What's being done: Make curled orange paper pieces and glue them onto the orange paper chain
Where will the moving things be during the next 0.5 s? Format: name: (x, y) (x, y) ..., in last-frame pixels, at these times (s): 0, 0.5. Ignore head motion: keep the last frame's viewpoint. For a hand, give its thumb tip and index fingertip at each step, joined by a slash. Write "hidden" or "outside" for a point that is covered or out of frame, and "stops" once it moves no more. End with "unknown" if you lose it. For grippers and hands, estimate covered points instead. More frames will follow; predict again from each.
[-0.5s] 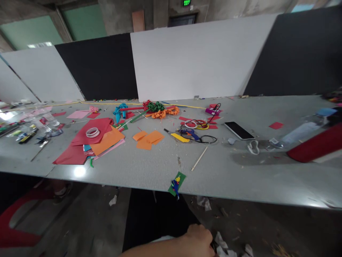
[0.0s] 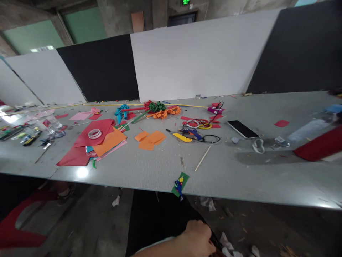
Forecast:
left hand: (214, 249)/(207, 240) (227, 249)/(228, 246)

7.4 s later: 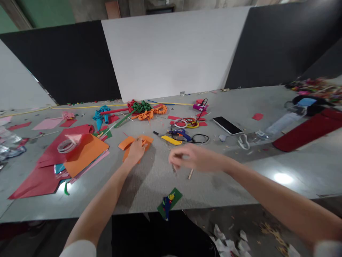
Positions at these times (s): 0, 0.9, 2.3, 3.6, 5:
orange paper chain: (152, 112) (154, 112) (150, 116) (150, 123) (152, 129)
small orange paper piece: (146, 141) (146, 140) (146, 141) (134, 134) (135, 131)
left hand: (145, 144)/(144, 143) (145, 144)/(144, 145) (144, 143)/(144, 143) (132, 134)/(130, 136) (135, 129)/(130, 127)
right hand: (171, 162)/(174, 170) (142, 119)/(145, 116) (136, 126)/(137, 123) (145, 141)/(145, 136) (175, 158)/(173, 161)

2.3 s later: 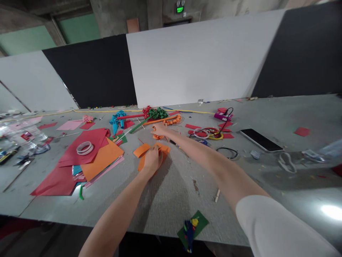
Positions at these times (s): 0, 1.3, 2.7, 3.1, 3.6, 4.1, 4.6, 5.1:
orange paper chain: (167, 123) (168, 131) (178, 139) (178, 139) (167, 134) stops
small orange paper piece: (162, 148) (150, 140) (151, 137) (152, 137) (155, 143) (157, 144) (162, 147) (162, 147)
left hand: (160, 151)/(160, 151) (148, 140)/(146, 143) (151, 136)/(146, 133) (153, 135)/(154, 139) (162, 143)/(161, 144) (162, 143)/(162, 145) (165, 146)/(162, 151) (167, 145)/(164, 149)
right hand: (151, 132)/(153, 129) (162, 149)/(162, 144) (208, 178)/(202, 180) (197, 165)/(197, 167) (171, 157)/(164, 153) (173, 156)/(172, 152) (175, 153)/(174, 151) (175, 152)/(174, 150)

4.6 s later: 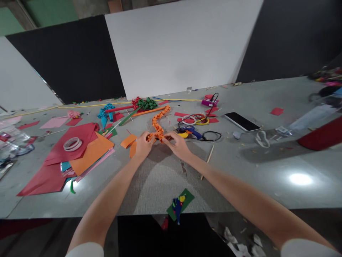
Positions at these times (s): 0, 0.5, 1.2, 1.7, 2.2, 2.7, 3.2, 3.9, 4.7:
small orange paper piece: (151, 136) (151, 136) (152, 136) (152, 135) (151, 135) (151, 136) (155, 137) (158, 140) (156, 138)
left hand: (154, 135)/(151, 140) (155, 133)/(153, 137) (158, 135)/(156, 138) (157, 135)/(156, 138) (157, 135)/(156, 138) (158, 136)/(157, 137) (162, 134)/(157, 143) (163, 138)/(162, 144) (162, 136)/(162, 136)
right hand: (162, 140)/(163, 139) (163, 139)/(162, 138) (162, 143)/(161, 140) (161, 144)/(159, 140) (162, 140)/(162, 137) (161, 147)/(159, 146) (164, 139)/(164, 140) stops

